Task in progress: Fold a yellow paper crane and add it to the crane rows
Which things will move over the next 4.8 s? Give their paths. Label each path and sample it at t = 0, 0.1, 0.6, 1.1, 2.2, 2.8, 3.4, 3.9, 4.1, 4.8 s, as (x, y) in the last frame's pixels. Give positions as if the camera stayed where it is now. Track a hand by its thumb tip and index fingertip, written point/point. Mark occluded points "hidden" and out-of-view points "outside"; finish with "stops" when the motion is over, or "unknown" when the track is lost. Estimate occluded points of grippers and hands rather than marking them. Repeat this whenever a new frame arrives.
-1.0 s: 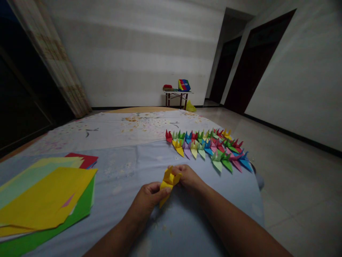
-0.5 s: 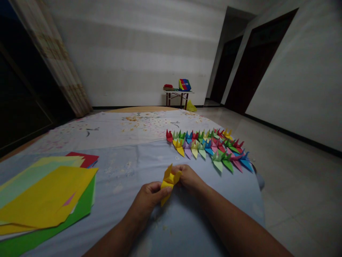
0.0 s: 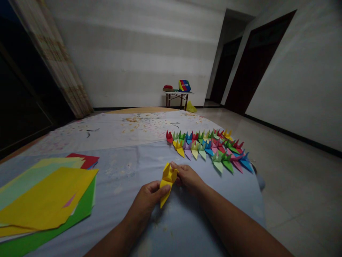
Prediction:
yellow paper crane: (168, 181) (168, 181) (167, 185) (162, 180) (200, 157) (209, 162) stops
left hand: (170, 187)/(172, 189) (169, 187)/(172, 189) (165, 179)/(163, 175) (160, 175)/(160, 174) (161, 177)/(158, 173) (163, 177)/(159, 174) (162, 178)/(158, 174) (163, 178)/(160, 174) (164, 178)/(161, 174) (168, 181)/(163, 177)

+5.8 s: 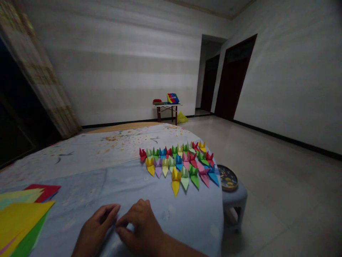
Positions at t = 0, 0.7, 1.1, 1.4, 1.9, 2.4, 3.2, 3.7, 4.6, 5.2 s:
left hand: (121, 209)/(120, 210) (122, 209)/(122, 210) (123, 210)/(124, 214) (122, 212)/(123, 219) (121, 212)/(121, 222) (122, 213)/(121, 222) (123, 212)/(123, 220) stops
right hand: (118, 233)/(116, 230) (132, 210)/(130, 207) (156, 189)/(156, 185) (177, 176)/(179, 169) (178, 175)/(177, 173) (182, 175)/(180, 175) (189, 176)/(189, 174) (188, 184)/(188, 182) (183, 176)/(181, 174) (148, 189)/(145, 186)

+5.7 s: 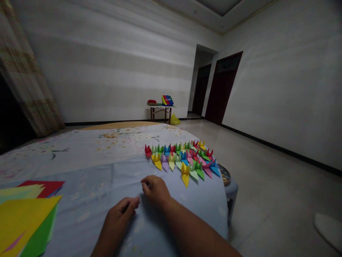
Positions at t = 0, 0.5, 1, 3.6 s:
left hand: (139, 200)/(139, 208) (136, 200)/(139, 208) (49, 235)/(52, 224) unknown
right hand: (144, 185)/(140, 183) (145, 190)/(141, 190) stops

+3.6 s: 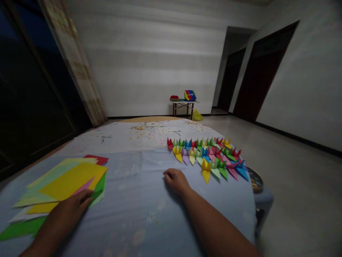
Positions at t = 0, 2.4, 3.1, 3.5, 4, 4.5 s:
purple paper sheet: hidden hidden (84, 195) (77, 194) (70, 171) (101, 170)
green paper sheet: (98, 188) hidden (79, 183) (74, 178) (47, 147) (57, 169)

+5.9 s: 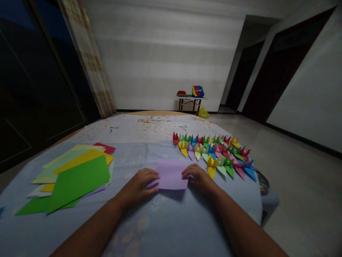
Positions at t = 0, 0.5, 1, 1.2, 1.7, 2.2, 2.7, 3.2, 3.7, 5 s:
left hand: (158, 190)/(162, 180) (158, 208)/(165, 183) (159, 183)/(162, 178) (160, 181)/(159, 166) (161, 182)/(164, 178) (161, 181)/(163, 179) (160, 183)/(163, 182) (160, 183)/(163, 181) (159, 184)/(163, 180) (158, 187)/(164, 180)
right hand: (185, 179)/(183, 179) (186, 180)/(182, 179) (185, 179)/(183, 176) (186, 177)/(185, 169) (187, 179)/(186, 165) (187, 177)/(186, 164) (186, 176)/(186, 165) (186, 177)/(186, 166) (186, 177)/(189, 166) (185, 175)/(184, 170)

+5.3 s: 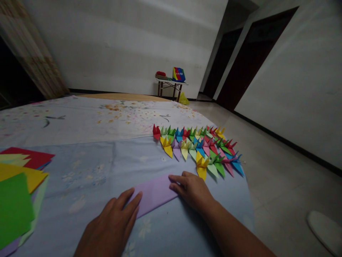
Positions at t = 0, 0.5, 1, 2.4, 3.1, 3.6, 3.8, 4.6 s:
purple paper sheet: (154, 193) (148, 197) (154, 193) (144, 199) (147, 198) (150, 196) (156, 179) (144, 184)
left hand: (133, 211)/(141, 196) (138, 209)/(143, 195) (139, 208)/(143, 194) (133, 243)/(130, 221) (146, 216)/(144, 193) (141, 213)/(141, 189) (136, 210)/(141, 189) (135, 206)/(143, 198)
right hand: (172, 186)/(169, 177) (155, 195)/(154, 176) (170, 193)/(169, 174) (154, 195)/(154, 180) (157, 196)/(156, 181) (162, 192)/(163, 184) (163, 177)/(163, 174) (165, 195)/(154, 184)

